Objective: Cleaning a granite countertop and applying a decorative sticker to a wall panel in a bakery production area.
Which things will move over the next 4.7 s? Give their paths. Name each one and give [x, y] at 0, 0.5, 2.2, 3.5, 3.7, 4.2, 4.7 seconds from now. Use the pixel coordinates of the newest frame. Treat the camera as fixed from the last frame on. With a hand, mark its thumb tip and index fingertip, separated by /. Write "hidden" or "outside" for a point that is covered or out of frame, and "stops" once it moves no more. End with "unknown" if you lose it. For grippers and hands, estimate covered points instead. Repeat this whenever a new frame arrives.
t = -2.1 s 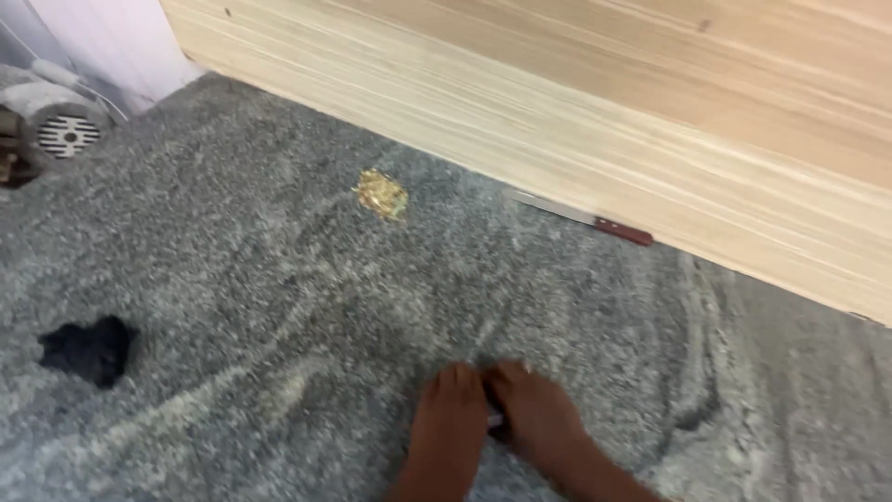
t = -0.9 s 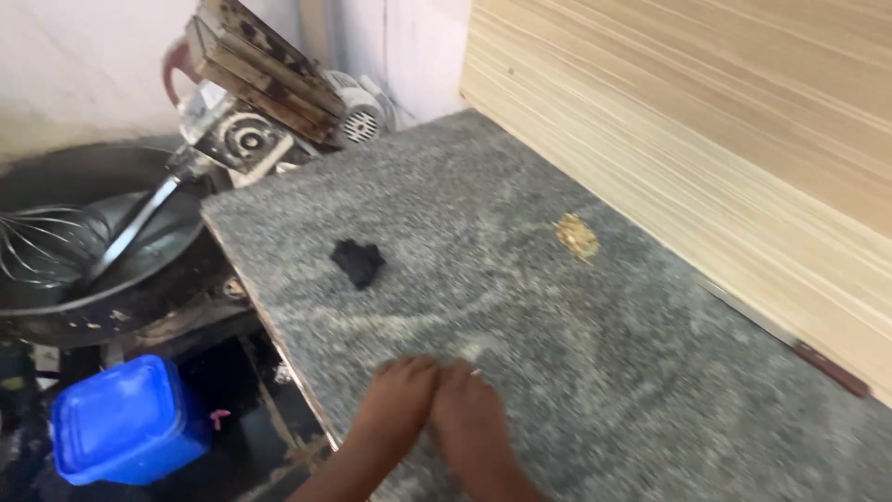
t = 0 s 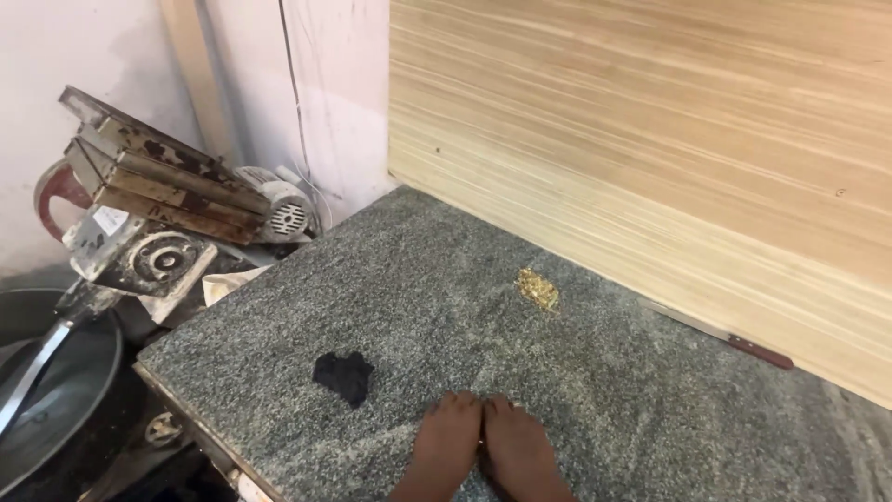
black cleaning cloth: [343, 376] [343, 376] hidden [601, 491] [614, 500] outside [601, 444]
gray rectangular scraper: hidden hidden [597, 420] outside outside outside [749, 445]

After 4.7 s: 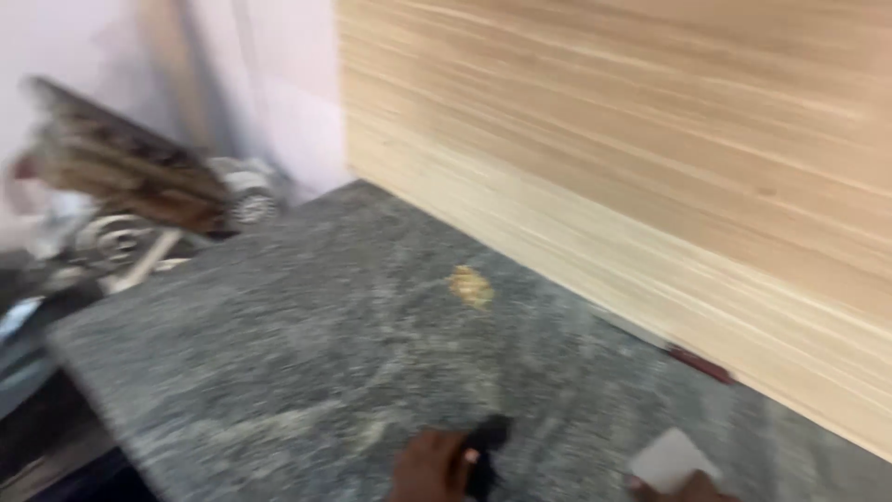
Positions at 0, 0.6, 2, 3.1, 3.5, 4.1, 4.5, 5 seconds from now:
black cleaning cloth: [484, 453] [468, 465] hidden hidden hidden hidden hidden [439, 501]
gray rectangular scraper: [660, 467] [628, 416] [421, 287] outside hidden hidden outside [199, 428]
pile of yellow food crumbs: [470, 286] [470, 286] [423, 289] outside outside hidden hidden hidden
left hand: [477, 455]/[467, 443] [466, 466]/[459, 438] [409, 256]/[427, 254] outside unknown

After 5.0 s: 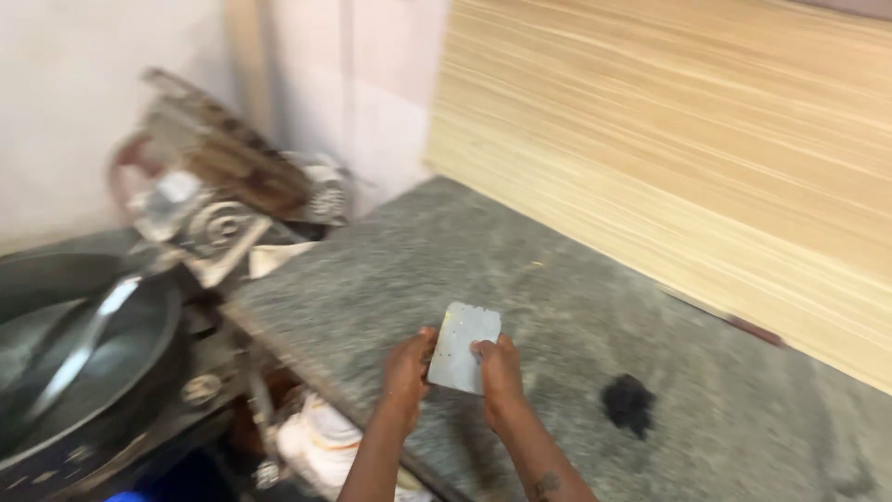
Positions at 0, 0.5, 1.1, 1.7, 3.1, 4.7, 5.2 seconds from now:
black cleaning cloth: [629, 403] [632, 398] [631, 324] [572, 240] [480, 273] hidden hidden
gray rectangular scraper: [464, 347] [441, 331] [450, 317] [501, 303] [456, 304] [392, 204] [422, 52]
left hand: [422, 328]/[437, 332] [422, 333]/[424, 335] [431, 310]/[419, 310] [486, 294]/[480, 279] [461, 305]/[442, 309] [393, 206]/[392, 212] [419, 53]/[411, 32]
right hand: [476, 345]/[471, 337] [622, 377]/[641, 364] [625, 326]/[642, 320] [569, 250]/[579, 244] [475, 289]/[473, 281] unknown

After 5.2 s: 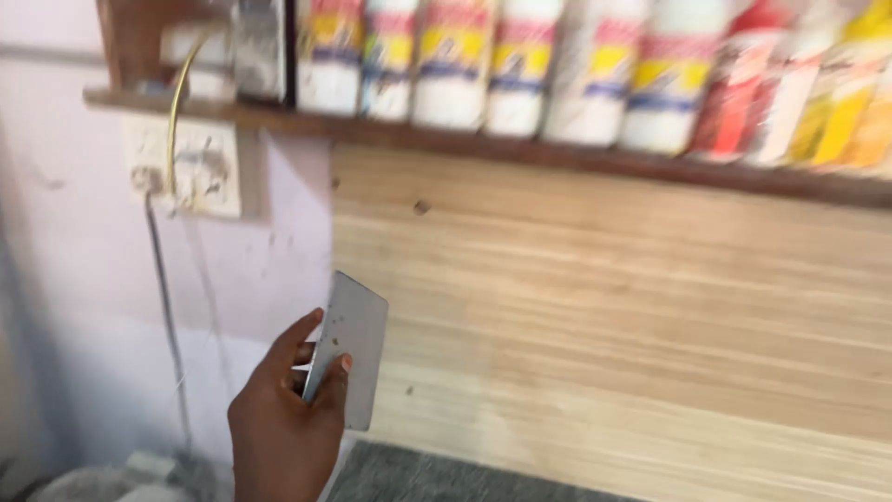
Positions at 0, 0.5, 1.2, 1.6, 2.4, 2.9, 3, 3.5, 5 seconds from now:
black cleaning cloth: hidden hidden hidden hidden hidden outside outside outside [393, 437]
gray rectangular scraper: [350, 350] outside outside outside hidden hidden hidden hidden hidden
left hand: [347, 359]/[318, 316] outside outside outside outside outside outside outside [407, 450]/[382, 443]

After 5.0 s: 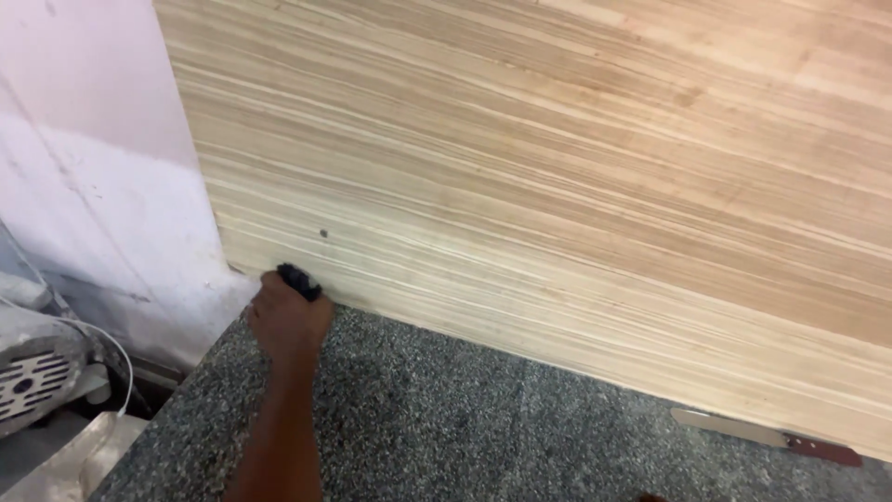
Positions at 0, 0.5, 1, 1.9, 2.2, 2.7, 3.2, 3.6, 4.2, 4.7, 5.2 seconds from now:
black cleaning cloth: [298, 282] [333, 299] [271, 322] outside outside outside outside outside outside outside outside
left hand: [318, 299]/[283, 288] [340, 308]/[342, 315] [263, 330]/[253, 318] outside outside outside outside outside outside outside outside

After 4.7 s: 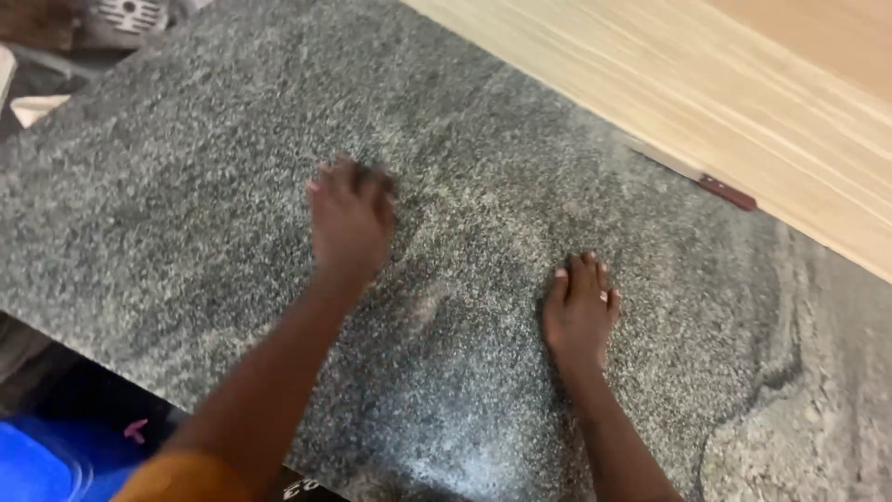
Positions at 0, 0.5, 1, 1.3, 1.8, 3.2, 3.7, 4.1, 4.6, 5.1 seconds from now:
black cleaning cloth: [368, 180] [414, 266] [509, 177] [418, 184] [530, 123] [538, 218] [506, 306] [514, 320] [595, 388] hidden
left hand: [382, 196]/[370, 175] [396, 284]/[413, 278] [502, 197]/[511, 169] [394, 194]/[412, 194] [525, 148]/[527, 98] [526, 230]/[525, 218] [491, 318]/[511, 280] [502, 315]/[509, 300] [585, 383]/[601, 367] [552, 242]/[558, 231]
right hand: [563, 272]/[575, 255] [558, 270]/[577, 248] [557, 272]/[573, 254] [559, 277]/[576, 256] [531, 211]/[548, 184] [530, 234]/[548, 192] [516, 322]/[528, 263] [529, 325]/[533, 281] [587, 387]/[619, 338] [544, 256]/[583, 211]

